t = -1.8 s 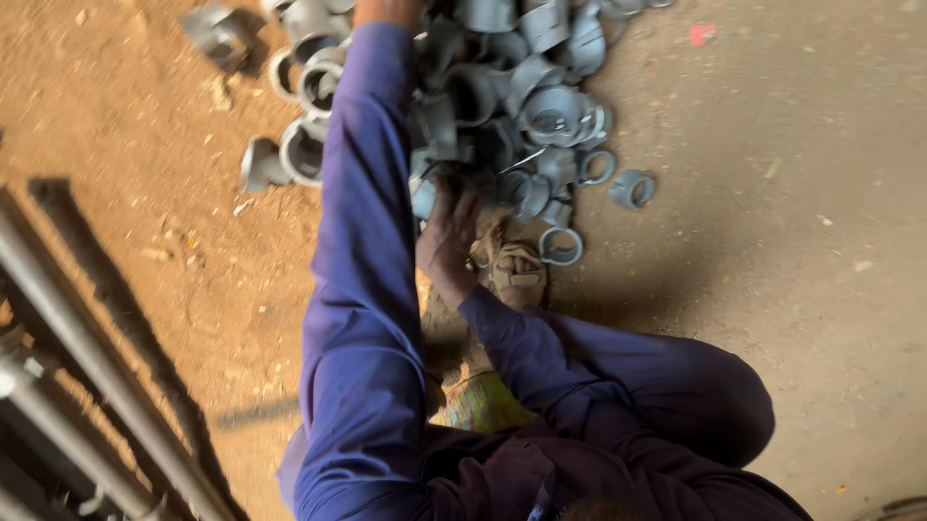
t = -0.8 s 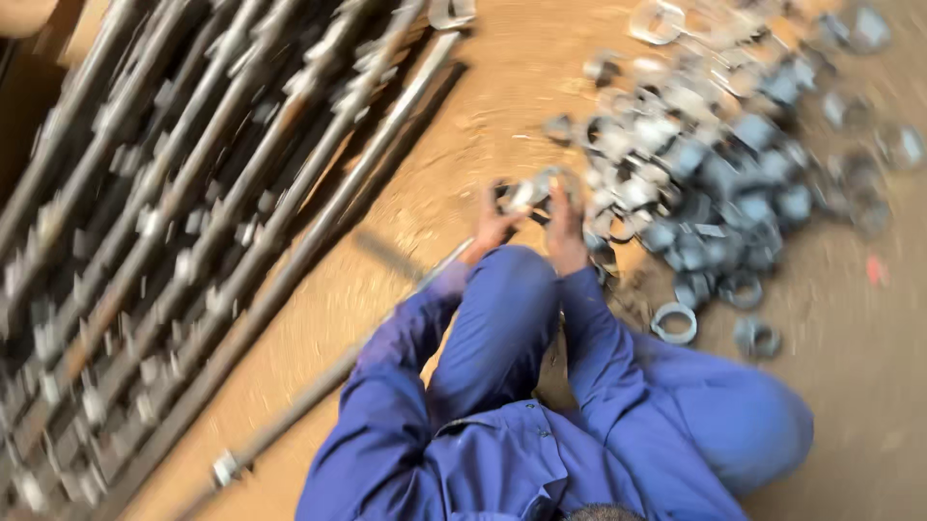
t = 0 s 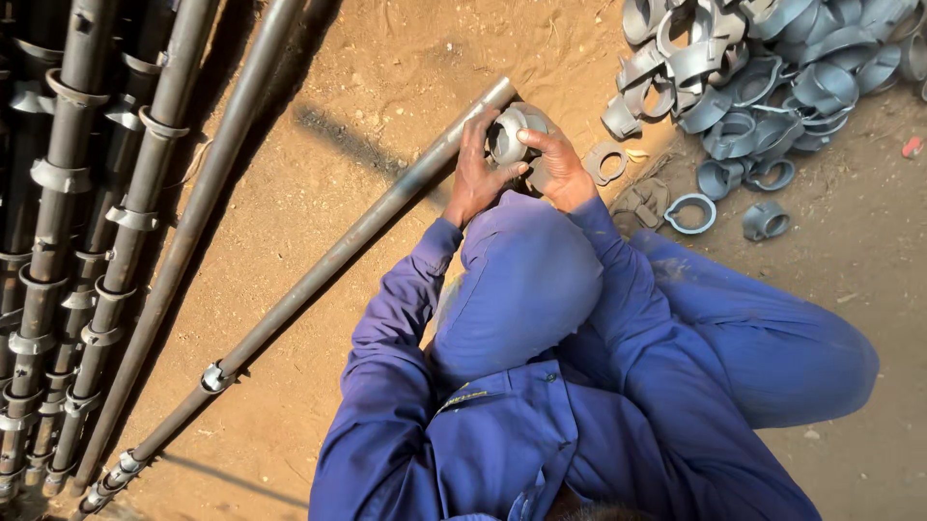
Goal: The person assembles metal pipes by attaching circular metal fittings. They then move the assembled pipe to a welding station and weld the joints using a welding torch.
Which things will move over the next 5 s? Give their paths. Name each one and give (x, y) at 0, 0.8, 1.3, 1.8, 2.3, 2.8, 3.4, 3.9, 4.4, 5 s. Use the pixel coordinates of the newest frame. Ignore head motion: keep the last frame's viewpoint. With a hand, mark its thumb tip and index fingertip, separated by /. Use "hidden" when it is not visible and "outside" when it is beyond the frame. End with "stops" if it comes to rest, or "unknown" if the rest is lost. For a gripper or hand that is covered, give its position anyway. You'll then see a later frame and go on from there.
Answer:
long steel pipe: (282, 311) (309, 299) (287, 323) (291, 330) (307, 320) (292, 331) (272, 320) (317, 294) (315, 271) (315, 271)
narrow metal ring fitting: (507, 139) (499, 118) (490, 149) (520, 132) (474, 194) (337, 289) (315, 270) (325, 266) (316, 277) (316, 277)
lugged metal cup fitting: (527, 127) (514, 79) (484, 126) (470, 145) (484, 136) (479, 135) (405, 169) (344, 197) (277, 307) hidden
spare dark metal cup fitting: (539, 171) (525, 162) (517, 157) (518, 168) (531, 164) (522, 164) (545, 126) (574, 76) (578, 127) outside
green-yellow tin can: (484, 296) (484, 296) (484, 296) (484, 296) (484, 296) (484, 296) (484, 296) (484, 296) (482, 356) (459, 411)
lugged metal cup fitting: (214, 378) (223, 359) (197, 375) (180, 402) (190, 388) (190, 380) (215, 346) (164, 384) (117, 487) outside
left hand: (529, 166)/(495, 104) (454, 180)/(435, 137) (467, 187)/(434, 122) (493, 171)/(464, 123) (462, 217)/(433, 176) (458, 226)/(419, 164) (384, 208)/(367, 178) (412, 159)/(396, 145) (380, 495)/(374, 485) outside
right hand: (515, 119)/(501, 91) (491, 109)/(487, 60) (493, 106)/(485, 87) (482, 111)/(465, 114) (518, 111)/(502, 109) (503, 110)/(492, 102) (478, 67)/(484, 74) (537, 48)/(532, 53) (498, 156)/(516, 131) outside

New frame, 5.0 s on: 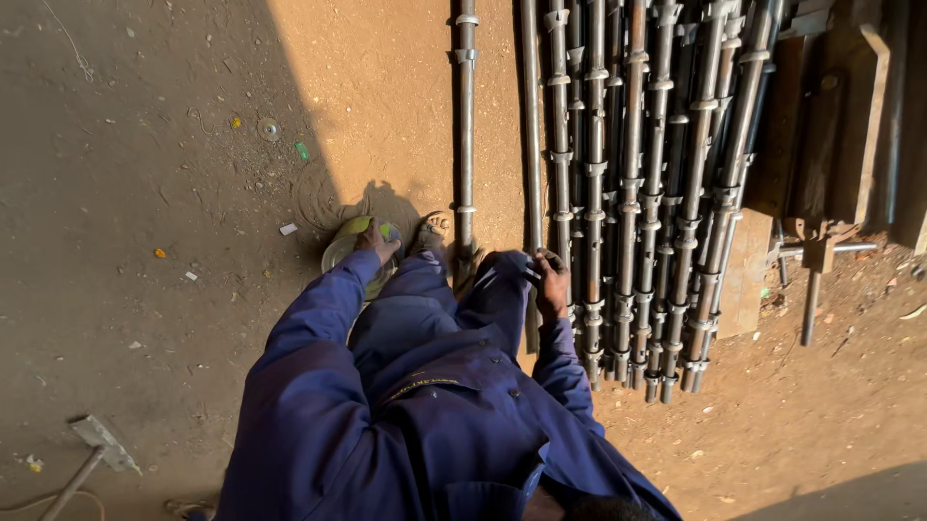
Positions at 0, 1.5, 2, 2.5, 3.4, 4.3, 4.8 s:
long steel pipe: (465, 116) (519, 84) (515, 131) (497, 130) (462, 195) (450, 335) (464, 407)
narrow metal ring fitting: (465, 208) (467, 222) (465, 305) (470, 375) (504, 492) outside outside
lugged metal cup fitting: hidden (445, 240) (448, 360) (466, 445) outside outside outside
spare dark metal cup fitting: (547, 263) hidden (457, 32) (483, 57) hidden hidden hidden
green-yellow tin can: (359, 256) (364, 275) stops
lugged metal cup fitting: (465, 56) (425, 50) (429, 109) (467, 190) (465, 313) (503, 486) outside
narrow metal ring fitting: (465, 20) (421, 19) (427, 68) (466, 134) (451, 258) (485, 465) outside
lugged metal cup fitting: hidden hidden outside outside outside (387, 390) outside
narrow metal ring fitting: hidden hidden hidden hidden outside (375, 391) outside
lugged metal cup fitting: hidden hidden hidden hidden outside (364, 393) outside
left hand: (413, 233)/(379, 198) (454, 100)/(444, 91) (465, 170)/(458, 166) (473, 192)/(471, 195) (471, 321)/(458, 341) (498, 494)/(496, 484) outside

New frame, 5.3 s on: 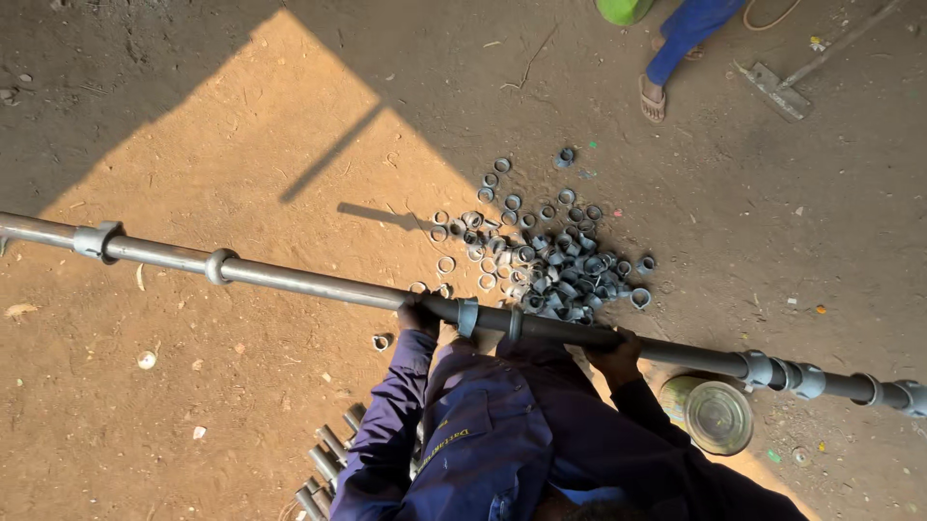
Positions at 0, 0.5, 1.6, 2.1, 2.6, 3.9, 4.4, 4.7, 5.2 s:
long steel pipe: (490, 318) (349, 226) (56, 37) outside outside outside outside outside outside
narrow metal ring fitting: (220, 266) (45, 157) outside outside outside outside outside outside hidden
lugged metal cup fitting: (97, 242) outside outside outside outside outside outside outside hidden
lugged metal cup fitting: (466, 317) (325, 222) (35, 37) outside outside outside outside hidden hidden
narrow metal ring fitting: (516, 324) (371, 231) (76, 39) outside outside outside outside outside hidden
lugged metal cup fitting: (756, 369) (573, 258) (184, 4) outside outside outside outside outside outside
narrow metal ring fitting: (784, 375) (592, 261) outside outside outside outside outside outside outside
lugged metal cup fitting: (808, 381) (610, 263) outside outside outside outside outside outside outside
left hand: (413, 283)/(421, 280) (268, 190)/(277, 187) outside/(3, 15) outside outside outside outside outside outside
right hand: (619, 313)/(600, 308) (472, 219)/(459, 222) (165, 25)/(163, 28) outside outside outside outside outside outside

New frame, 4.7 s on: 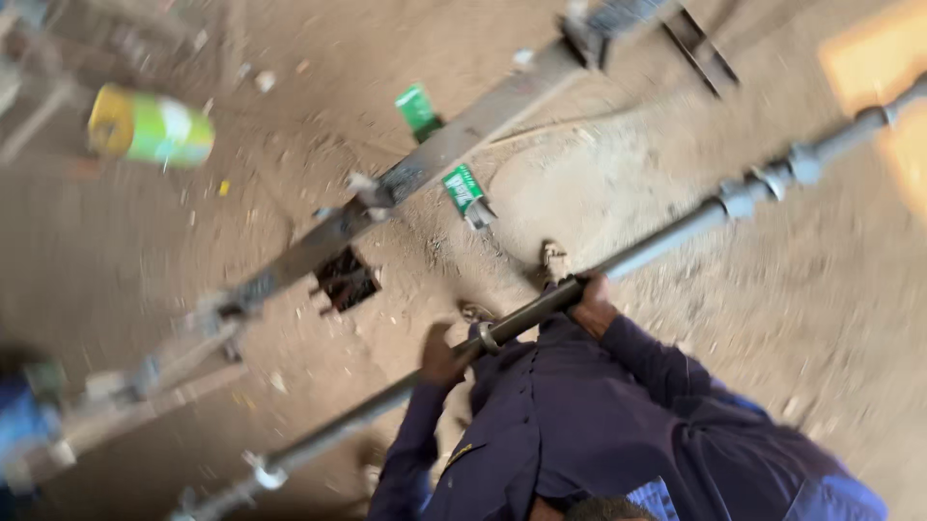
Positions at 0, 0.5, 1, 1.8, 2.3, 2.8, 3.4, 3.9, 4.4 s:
long steel pipe: (507, 329) (492, 327) (409, 358) (400, 242) (396, 217) (407, 217) (392, 222) (386, 215) (377, 211)
spare dark metal cup fitting: hidden hidden (526, 314) (525, 152) (532, 128) (530, 138) (683, 76) (646, 7) (606, 18)
lugged metal cup fitting: (734, 200) (656, 238) (552, 274) (561, 102) (567, 74) (564, 90) (563, 89) (565, 88) (552, 91)
narrow metal ring fitting: (769, 182) (694, 219) (587, 252) (600, 64) (605, 40) (605, 51) (602, 57) (602, 56) (576, 41)
lugged metal cup fitting: (801, 165) (729, 200) (621, 234) (643, 28) (645, 5) (636, 23) (643, 25) (625, 25) (592, 31)
left hand: (476, 350)/(457, 330) (470, 359)/(471, 347) (368, 398)/(380, 376) (356, 306)/(368, 290) (361, 275)/(367, 264) (374, 278)/(368, 259) (347, 279)/(360, 266) (332, 270)/(349, 260) (307, 267)/(317, 256)
right hand: (577, 269)/(569, 271) (507, 305)/(504, 305) (528, 294)/(517, 272) (528, 119)/(528, 108) (532, 89)/(536, 92) (530, 100)/(534, 100) (661, 62)/(673, 59) (624, 11)/outside (569, 44)/outside

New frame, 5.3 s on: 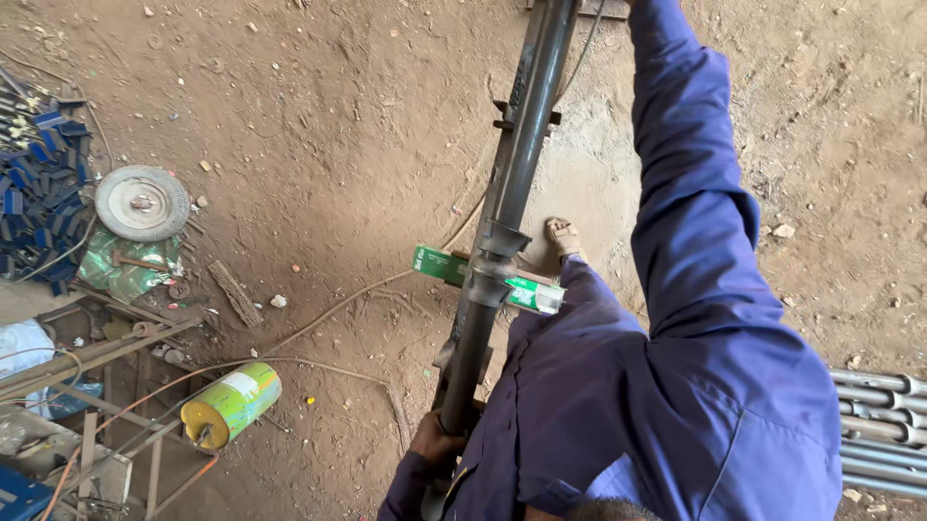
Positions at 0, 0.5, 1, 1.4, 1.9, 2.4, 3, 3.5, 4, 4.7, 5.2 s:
long steel pipe: (466, 362) (468, 376) (483, 373) (498, 367) (503, 366) (486, 367) (492, 375) (495, 374) (495, 375) (504, 352) (507, 355)
lugged metal cup fitting: (487, 289) (495, 293) (512, 275) (536, 258) (506, 293) (483, 378) (487, 403) (486, 406) (484, 412) (488, 389) (491, 391)
narrow metal ring fitting: (494, 266) (504, 269) (521, 251) (514, 245) (517, 237) (521, 229) (531, 219) (541, 218) (542, 225) (533, 214) (532, 222)
lugged metal cup fitting: (503, 239) (514, 242) (531, 225) (543, 207) (562, 180) (531, 190) (540, 177) (556, 171) (556, 177) (558, 177) (569, 163)
left hand: (468, 444)/(468, 422) (470, 444)/(472, 419) (478, 432)/(476, 409) (494, 423)/(481, 398) (501, 409)/(476, 391) (506, 404)/(477, 368) (495, 432)/(483, 399) (498, 429)/(482, 398) (496, 435)/(484, 402) (498, 417)/(481, 385) (501, 420)/(481, 386)

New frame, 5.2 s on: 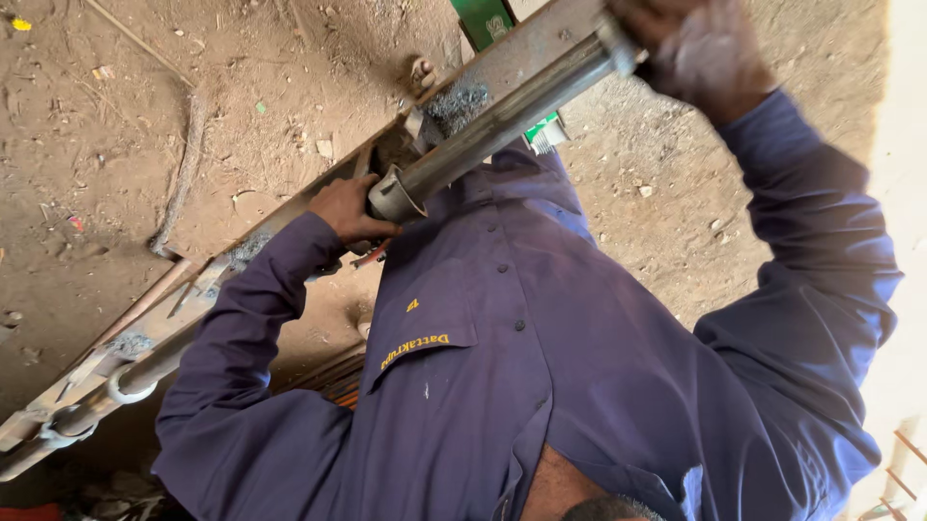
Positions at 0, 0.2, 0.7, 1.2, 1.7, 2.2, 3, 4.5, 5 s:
long steel pipe: (435, 171) (433, 170) (431, 169) (425, 174) (424, 170) (372, 193) (303, 213) (277, 207) (259, 254)
narrow metal ring fitting: (130, 386) (120, 383) (95, 388) (80, 398) (92, 392) (104, 386) (127, 367) (146, 327) (155, 330)
lugged metal cup fitting: (67, 426) (52, 425) (30, 427) hidden hidden hidden (56, 432) (65, 402) (49, 435)
lugged metal cup fitting: hidden hidden hidden hidden (292, 253) (298, 243) (335, 195) (357, 146) (342, 194)
narrow metal ring fitting: hidden hidden hidden hidden hidden (349, 206) (384, 160) (402, 108) (356, 182)
lugged metal cup fitting: (394, 198) (396, 195) (404, 191) (398, 193) (398, 188) (399, 176) (437, 128) hidden hidden
narrow metal ring fitting: (618, 43) (541, 95) hidden hidden hidden hidden hidden hidden hidden
lugged metal cup fitting: outside outside outside outside outside (637, 5) hidden hidden hidden
left hand: (396, 236)/(378, 184) (400, 233)/(378, 174) (404, 228)/(378, 180) (390, 229)/(352, 172) (379, 228)/(338, 188) (296, 253)/(249, 245) (373, 319)/(346, 309) (161, 338)/(143, 314) (160, 343)/(146, 316)
right hand: (620, 57)/(616, 14) (555, 94)/(538, 53) (450, 145)/(442, 123) (449, 169)/(443, 146) (449, 168)/(440, 141) (445, 144)/(448, 134) (496, 98)/(471, 65) unknown

